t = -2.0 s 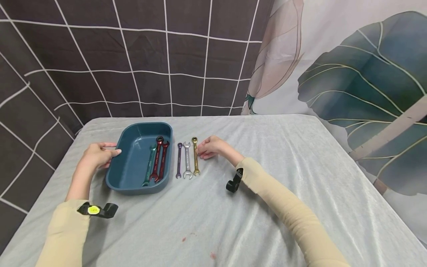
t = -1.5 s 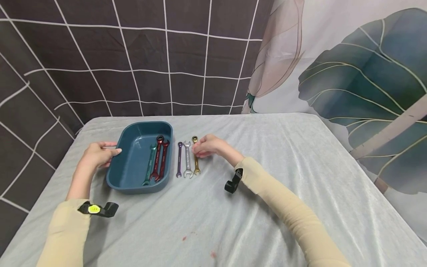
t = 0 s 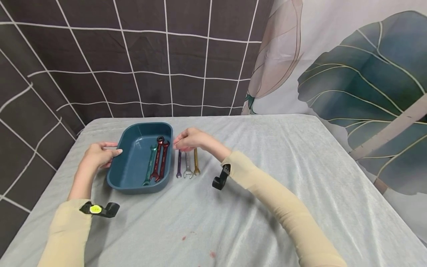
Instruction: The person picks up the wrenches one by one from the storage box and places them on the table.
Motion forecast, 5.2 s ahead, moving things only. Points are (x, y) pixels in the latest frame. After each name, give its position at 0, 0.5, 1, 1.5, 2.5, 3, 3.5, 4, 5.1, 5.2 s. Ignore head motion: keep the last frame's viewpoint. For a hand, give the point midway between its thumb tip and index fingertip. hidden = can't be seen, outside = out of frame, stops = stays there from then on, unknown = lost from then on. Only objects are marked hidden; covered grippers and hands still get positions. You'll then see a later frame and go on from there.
right hand: (175, 146) (167, 147) (161, 147) (158, 147) (154, 148) (153, 148) (152, 150) stops

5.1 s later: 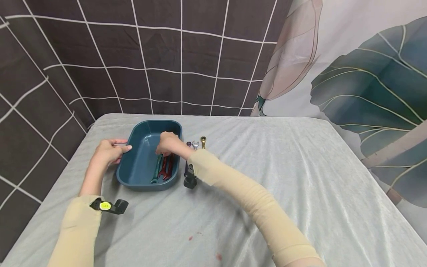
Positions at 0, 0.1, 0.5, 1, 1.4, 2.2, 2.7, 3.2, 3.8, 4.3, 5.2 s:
right hand: (161, 151) (161, 150) (162, 150) (160, 153) (158, 156) (154, 155) (153, 157) (153, 157) (152, 157) (152, 157) (149, 159)

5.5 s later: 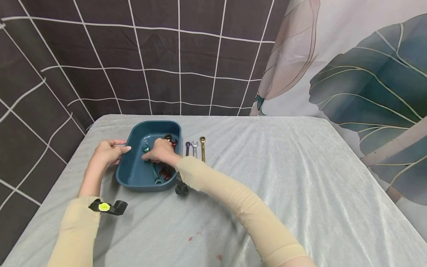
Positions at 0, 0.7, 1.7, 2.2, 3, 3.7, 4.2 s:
green wrench: (152, 164) (152, 163) (151, 162) (150, 163) (150, 160) (153, 155) (155, 151)
right hand: (149, 160) (149, 158) (150, 157) (148, 158) (148, 154) (150, 148) (152, 142)

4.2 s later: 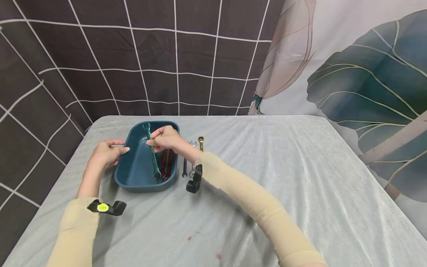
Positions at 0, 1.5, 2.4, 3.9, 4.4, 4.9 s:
green wrench: (153, 151) (172, 140) (191, 143) (203, 151) (206, 152) (208, 155)
right hand: (150, 142) (171, 129) (190, 133) (203, 141) (206, 143) (209, 145)

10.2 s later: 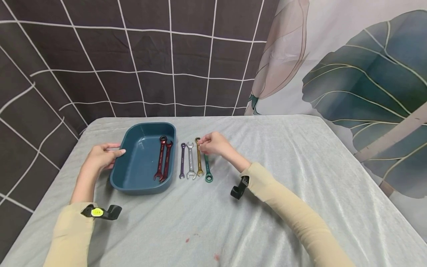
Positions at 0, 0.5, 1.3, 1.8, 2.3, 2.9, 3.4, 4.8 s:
right hand: (200, 147) (194, 145) (181, 143) (171, 143) (164, 144) (156, 147) (152, 150) (159, 154)

